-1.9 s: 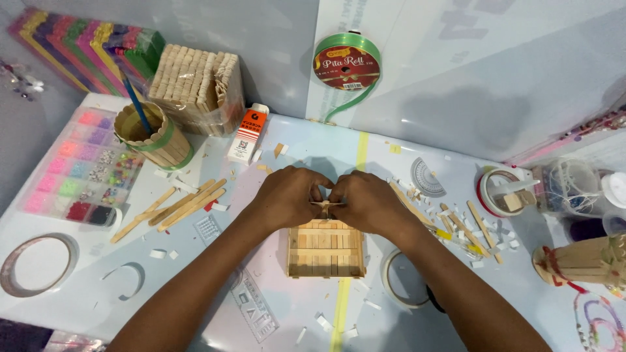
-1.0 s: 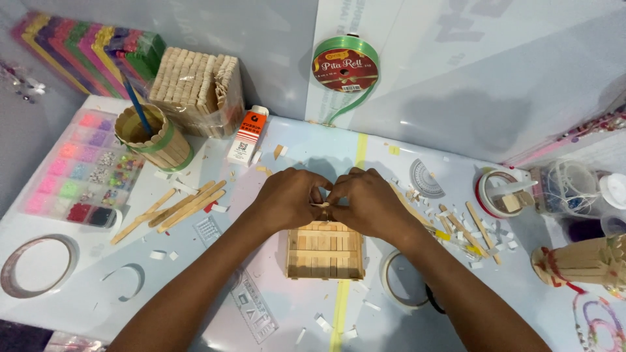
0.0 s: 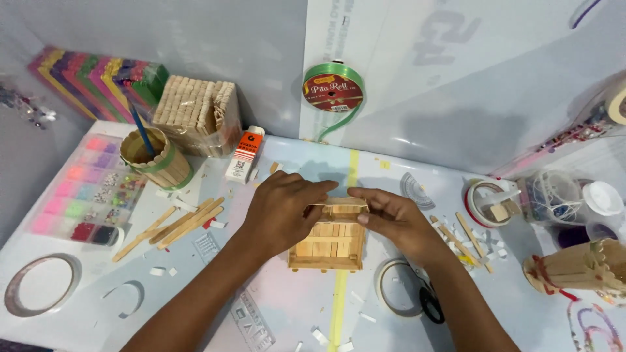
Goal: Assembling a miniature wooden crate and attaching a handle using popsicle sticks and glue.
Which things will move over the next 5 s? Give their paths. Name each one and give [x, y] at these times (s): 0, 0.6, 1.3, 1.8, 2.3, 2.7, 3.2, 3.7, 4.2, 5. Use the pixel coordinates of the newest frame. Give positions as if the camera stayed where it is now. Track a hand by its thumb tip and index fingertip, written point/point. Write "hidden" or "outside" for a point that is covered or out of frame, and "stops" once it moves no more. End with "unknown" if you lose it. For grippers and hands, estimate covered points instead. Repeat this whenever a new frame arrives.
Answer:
popsicle-stick crate: [328, 236] [331, 234] [331, 237] [332, 241] [330, 243] [330, 243] [328, 241] [336, 219] [342, 226] [335, 198]
left hand: [316, 202]/[334, 182] [319, 225]/[343, 191] [328, 215]/[346, 185] [330, 220]/[343, 167] [329, 221]/[341, 162] [329, 221]/[342, 162] [329, 220]/[341, 162] [337, 222]/[313, 144] [325, 197]/[327, 181] [327, 196]/[315, 167]
right hand: [362, 218]/[353, 193] [356, 220]/[350, 192] [355, 219]/[349, 192] [343, 210]/[340, 196] [335, 202]/[335, 205] [336, 203]/[337, 208] [335, 202]/[336, 203] [347, 191]/[345, 191] [353, 197]/[362, 174] [353, 192]/[356, 189]

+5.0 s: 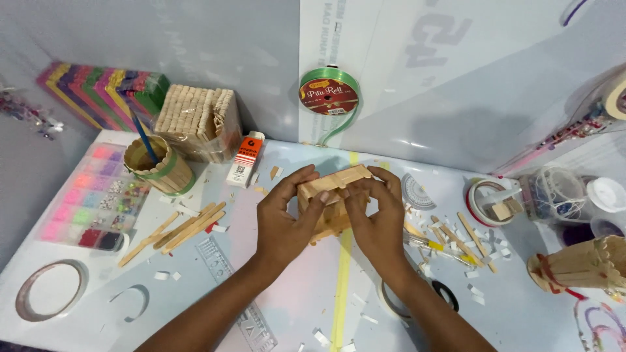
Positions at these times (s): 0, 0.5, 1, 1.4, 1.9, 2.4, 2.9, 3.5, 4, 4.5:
popsicle-stick crate: [334, 198] [336, 207] [325, 218] [317, 213] [310, 204] [308, 206] [318, 212] [329, 201] stops
left hand: [325, 196]/[313, 169] [334, 207]/[331, 177] [323, 192]/[334, 175] [320, 199]/[339, 176] [294, 169]/[324, 174] [283, 162]/[343, 174] [306, 194]/[328, 161] [330, 220]/[304, 146] [336, 225]/[302, 144] [335, 223]/[303, 146]
right hand: [351, 192]/[354, 189] [337, 203]/[341, 202] [322, 217]/[325, 212] [320, 214]/[321, 211] [350, 209]/[353, 206] [365, 244]/[358, 243] [353, 216]/[351, 219] [328, 227]/[323, 220] [323, 229]/[321, 231] [324, 228]/[320, 229]

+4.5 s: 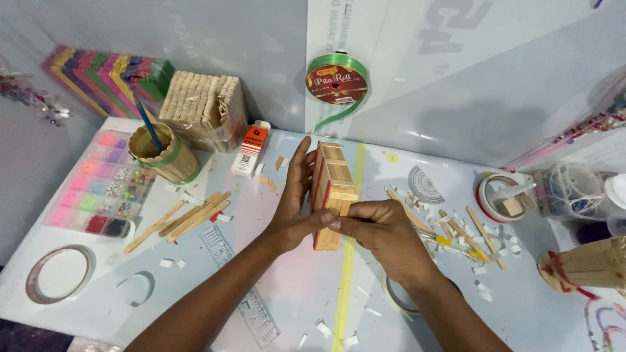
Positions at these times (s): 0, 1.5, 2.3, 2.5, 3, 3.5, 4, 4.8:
popsicle-stick crate: [333, 195] [332, 212] [331, 213] [331, 214] [330, 198] [335, 200] [322, 192] [337, 170]
left hand: [340, 216]/[309, 137] [325, 207]/[334, 155] [325, 206]/[334, 154] [325, 207]/[335, 154] [322, 201]/[312, 143] [328, 208]/[315, 146] [314, 195]/[296, 140] [336, 224]/[274, 118]
right hand: [328, 221]/[324, 222] [334, 212]/[326, 217] [328, 216]/[324, 226] [328, 215]/[323, 227] [326, 221]/[322, 218] [323, 220]/[320, 231] [327, 223]/[328, 229] [369, 210]/[354, 206]

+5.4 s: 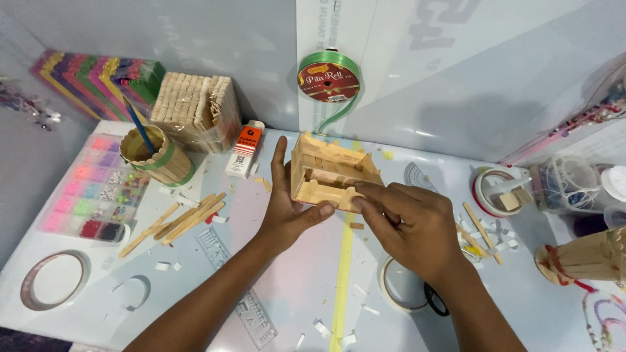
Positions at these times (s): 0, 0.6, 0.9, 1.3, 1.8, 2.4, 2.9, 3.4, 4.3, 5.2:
popsicle-stick crate: [334, 173] [334, 176] [334, 178] [315, 168] [302, 177] [307, 180] [331, 195] [306, 166] [323, 182] [321, 183]
left hand: [331, 210]/[282, 141] [332, 202]/[290, 149] [341, 205]/[291, 150] [343, 209]/[247, 140] [323, 212]/[236, 217] [310, 236]/[249, 216] [301, 258]/[294, 269] [334, 205]/[246, 154] [337, 235]/[268, 150] [335, 236]/[265, 149]
right hand: [364, 199]/[354, 187] [362, 197]/[355, 184] [366, 197]/[359, 181] [387, 181]/[375, 177] [359, 211]/[343, 219] [362, 210]/[351, 221] [336, 196]/[336, 209] [364, 198]/[360, 207] [353, 214]/[344, 221] [355, 212]/[346, 220]

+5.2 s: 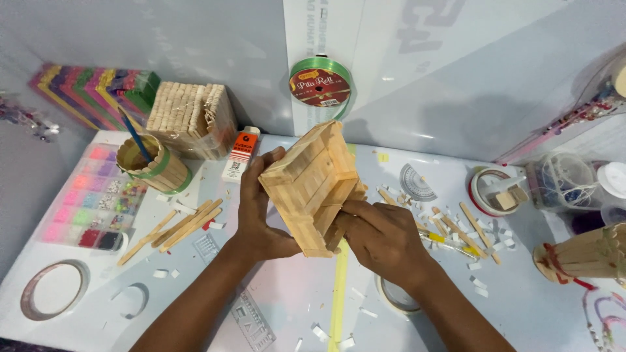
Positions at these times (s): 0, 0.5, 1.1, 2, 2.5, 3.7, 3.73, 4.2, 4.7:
popsicle-stick crate: [312, 188] [314, 189] [315, 190] [312, 180] [317, 183] [317, 178] [318, 178] [334, 193] [340, 198]
left hand: [329, 240]/[256, 156] [329, 241]/[261, 160] [329, 239]/[262, 161] [335, 235]/[259, 136] [335, 236]/[269, 138] [330, 237]/[261, 130] [331, 239]/[264, 130] [341, 254]/[290, 139] [334, 251]/[290, 145]
right hand: [346, 216]/[338, 224] [346, 216]/[336, 223] [344, 216]/[335, 221] [337, 214]/[329, 207] [337, 218]/[334, 219] [372, 198]/[358, 193] [371, 199]/[358, 192] [350, 213]/[340, 214] [379, 185]/[367, 166]

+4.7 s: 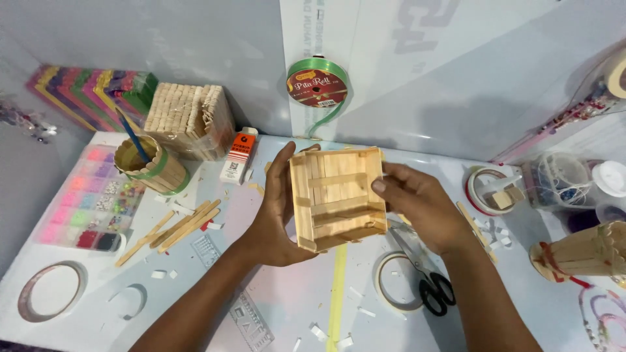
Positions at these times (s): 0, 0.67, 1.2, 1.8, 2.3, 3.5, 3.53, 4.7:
popsicle-stick crate: [337, 198] [349, 180] [332, 172] [323, 176] [331, 185] [347, 189] stops
small cut piece of popsicle stick: [350, 228] [350, 228] [350, 228] [345, 233] [359, 240] [354, 219] stops
left hand: [332, 249]/[287, 145] [311, 219]/[301, 148] [301, 185]/[288, 141] [303, 188]/[283, 155] [320, 205]/[293, 163] [337, 222]/[310, 165] [337, 222]/[311, 165] [331, 212]/[306, 167]
right hand: [377, 184]/[365, 165] [378, 185]/[375, 170] [387, 175]/[388, 160] [356, 234]/[352, 231] [369, 243]/[367, 239] [361, 221]/[360, 222] [361, 222]/[360, 222] [368, 211]/[365, 216]

